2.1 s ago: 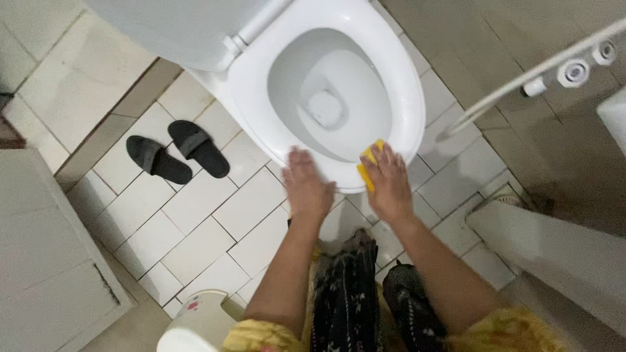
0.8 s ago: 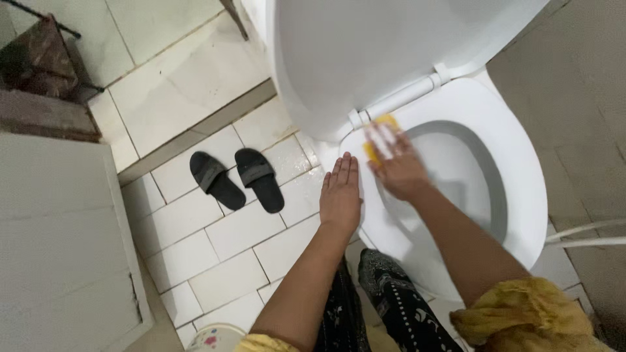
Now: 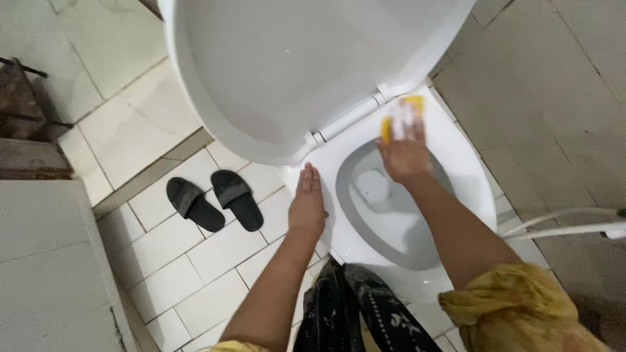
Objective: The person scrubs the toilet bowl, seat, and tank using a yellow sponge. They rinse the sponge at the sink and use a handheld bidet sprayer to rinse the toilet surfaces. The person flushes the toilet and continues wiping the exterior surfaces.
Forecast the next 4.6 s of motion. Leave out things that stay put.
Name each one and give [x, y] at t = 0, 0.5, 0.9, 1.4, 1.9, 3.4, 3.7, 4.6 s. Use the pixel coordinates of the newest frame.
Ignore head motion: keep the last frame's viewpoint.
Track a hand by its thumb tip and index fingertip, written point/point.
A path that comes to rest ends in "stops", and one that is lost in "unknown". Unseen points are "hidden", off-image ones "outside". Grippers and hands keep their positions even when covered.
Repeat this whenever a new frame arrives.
yellow sponge: [403, 117] [459, 166] [471, 233] [385, 283] [459, 268] [353, 252] [317, 191] [371, 265]
left hand: [321, 214]/[314, 167] [326, 221]/[309, 179] [353, 265]/[330, 224] [353, 280]/[338, 246] [340, 280]/[339, 247] [326, 283]/[330, 246] [292, 261]/[293, 223] [348, 278]/[353, 243]
right hand: [383, 141]/[399, 122] [435, 190]/[447, 163] [449, 254]/[457, 225] [372, 310]/[374, 281] [434, 293]/[443, 260] [353, 278]/[350, 243] [312, 212]/[305, 198] [375, 291]/[371, 281]

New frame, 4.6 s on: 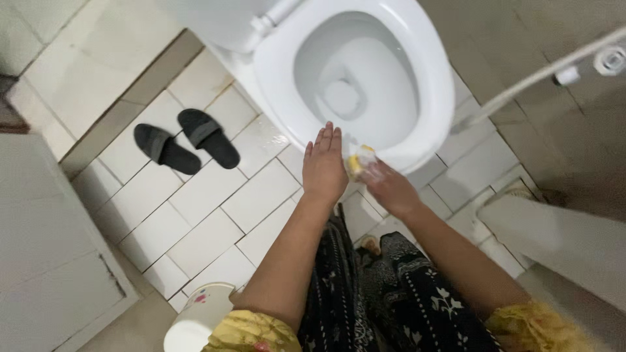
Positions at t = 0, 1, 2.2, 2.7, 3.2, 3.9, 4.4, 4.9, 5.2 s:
yellow sponge: [360, 159] [439, 122] outside hidden hidden outside [416, 53] [493, 135] [466, 141]
white toilet lid: [220, 15] [220, 15] outside outside outside outside outside [398, 65] [387, 66]
left hand: [336, 162]/[336, 128] [375, 127]/[374, 94] outside outside outside outside outside [423, 168]/[455, 92] [400, 174]/[437, 118]
right hand: [367, 183]/[362, 175] [437, 124]/[457, 116] outside outside outside outside [334, 27]/[325, 4] [500, 147]/[494, 125] [475, 141]/[472, 134]

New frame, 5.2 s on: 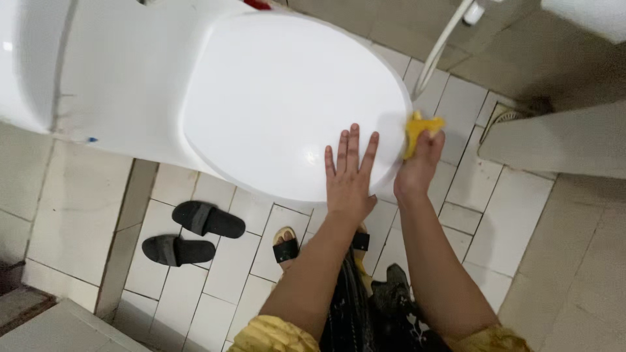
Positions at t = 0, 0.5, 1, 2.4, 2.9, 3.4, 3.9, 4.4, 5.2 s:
yellow sponge: [421, 132] [339, 139] [328, 121] [251, 57] [306, 75] [357, 105] [308, 148] [357, 157] [244, 165]
white toilet lid: [295, 106] [297, 134] stops
left hand: [370, 198]/[374, 131] [313, 186]/[264, 134] [266, 188]/[216, 124] [263, 198]/[221, 136] [261, 186]/[214, 125] [274, 195]/[234, 137] [283, 197]/[245, 136] [285, 197]/[252, 144] [222, 177]/[224, 141]
right hand: [429, 130]/[425, 121] [337, 153]/[341, 123] [316, 132]/[328, 102] [232, 77]/[237, 50] [295, 89]/[305, 57] [351, 127]/[351, 97] [304, 165]/[306, 140] [343, 159]/[360, 135] [248, 180]/[236, 158]

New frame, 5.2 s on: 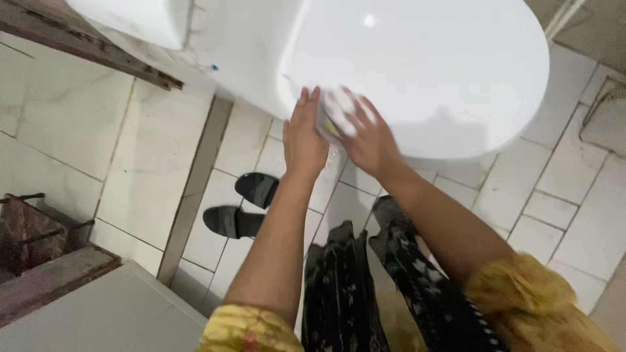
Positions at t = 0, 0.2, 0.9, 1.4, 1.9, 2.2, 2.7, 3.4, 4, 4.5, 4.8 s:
yellow sponge: [335, 117] [342, 139] [314, 104] [437, 117] [457, 150] [495, 155] [523, 125] [495, 80] [434, 70] [410, 67] [394, 111]
left hand: [311, 130]/[316, 89] [286, 138]/[283, 89] [291, 130]/[294, 84] [338, 138]/[351, 107] [387, 149]/[389, 85] [419, 156]/[421, 83] [443, 141]/[434, 54] [422, 133]/[406, 43] [384, 108]/[358, 34] [340, 93]/[335, 52] [346, 93]/[338, 44]
right hand: [337, 135]/[327, 108] [352, 156]/[328, 133] [305, 134]/[306, 114] [426, 134]/[433, 134] [439, 154]/[459, 144] [499, 153]/[515, 158] [532, 123]/[521, 125] [470, 99]/[483, 91] [414, 100]/[425, 90] [391, 93]/[405, 78] [384, 136]/[394, 129]

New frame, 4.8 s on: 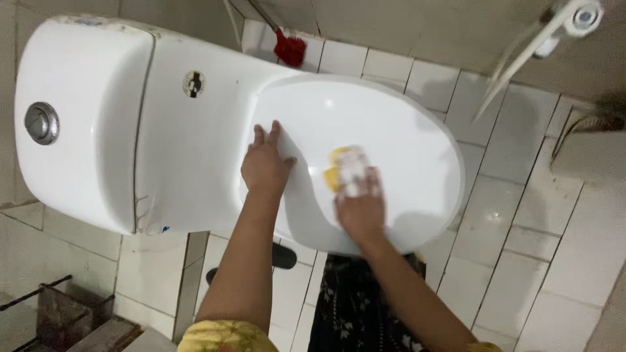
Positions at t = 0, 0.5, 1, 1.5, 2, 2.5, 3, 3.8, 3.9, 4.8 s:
yellow sponge: [342, 169] [346, 76] [309, 76] [264, 93] [111, 63] [85, 107] [90, 138] [49, 132] [47, 162] [135, 181]
left hand: [291, 164]/[274, 122] [300, 175]/[263, 130] [301, 168]/[263, 122] [270, 151]/[262, 136] [128, 188]/[56, 191] [147, 205]/[72, 180] [141, 208]/[69, 178] [132, 201]/[64, 189] [113, 213]/[72, 194] [97, 214]/[54, 197]
right hand: [335, 197]/[346, 183] [342, 90]/[359, 95] [305, 94]/[313, 75] [267, 106]/[266, 92] [140, 89]/[128, 70] [99, 129]/[77, 94] [123, 163]/[116, 148] [77, 162]/[67, 141] [87, 194]/[81, 174] [165, 201]/[155, 191]

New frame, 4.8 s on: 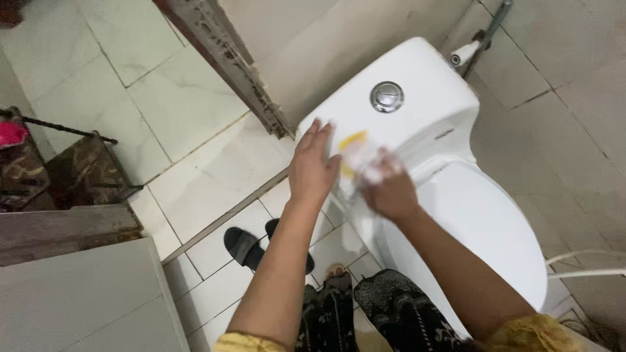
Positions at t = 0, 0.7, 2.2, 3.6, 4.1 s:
yellow sponge: [355, 154] [395, 73] [419, 144] [406, 183] [426, 173]
left hand: [338, 158]/[329, 124] [375, 164]/[354, 87] [387, 163]/[363, 93] [404, 157]/[434, 134] [407, 161]/[438, 159]
right hand: [362, 183]/[360, 171] [390, 98]/[396, 83] [399, 152]/[404, 147] [395, 184]/[409, 181] [418, 177]/[435, 167]

